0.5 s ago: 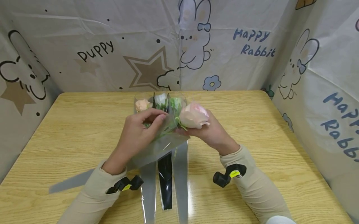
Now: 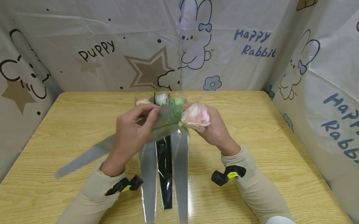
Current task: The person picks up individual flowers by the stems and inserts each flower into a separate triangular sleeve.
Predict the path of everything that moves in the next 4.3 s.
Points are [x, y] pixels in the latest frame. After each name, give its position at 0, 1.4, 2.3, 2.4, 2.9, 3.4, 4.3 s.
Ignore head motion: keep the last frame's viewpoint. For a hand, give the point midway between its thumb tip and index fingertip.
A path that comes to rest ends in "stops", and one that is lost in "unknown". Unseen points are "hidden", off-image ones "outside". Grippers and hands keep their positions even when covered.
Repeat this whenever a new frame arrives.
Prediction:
pale pink rose with green stem: [186, 119] [174, 103] [173, 103] [171, 105] [168, 110] [161, 119] [160, 126]
grey translucent triangular sleeve: [112, 144] [92, 144] [102, 144] [102, 144] [104, 141] [108, 142] [112, 142]
left hand: [155, 111] [130, 97] [144, 104] [145, 105] [147, 106] [152, 110] [159, 115]
right hand: [183, 116] [193, 106] [184, 111] [183, 113] [178, 116] [176, 119] [171, 125]

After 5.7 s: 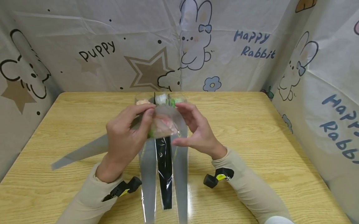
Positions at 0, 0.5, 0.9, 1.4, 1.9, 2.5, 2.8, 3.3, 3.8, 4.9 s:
pale pink rose with green stem: [157, 128] [160, 130] [163, 124] [169, 114] [186, 98] [201, 83] [210, 80] [204, 83] [197, 94] [196, 108]
grey translucent triangular sleeve: [105, 143] [107, 144] [107, 146] [155, 130] [157, 139] [175, 141] [186, 138] [195, 142] [196, 146] [200, 152]
left hand: [150, 109] [154, 111] [152, 110] [152, 110] [158, 113] [169, 120] [176, 124] [186, 124] [188, 124] [188, 132]
right hand: [170, 122] [157, 131] [161, 126] [171, 119] [189, 105] [204, 91] [211, 87] [205, 87] [197, 98] [201, 110]

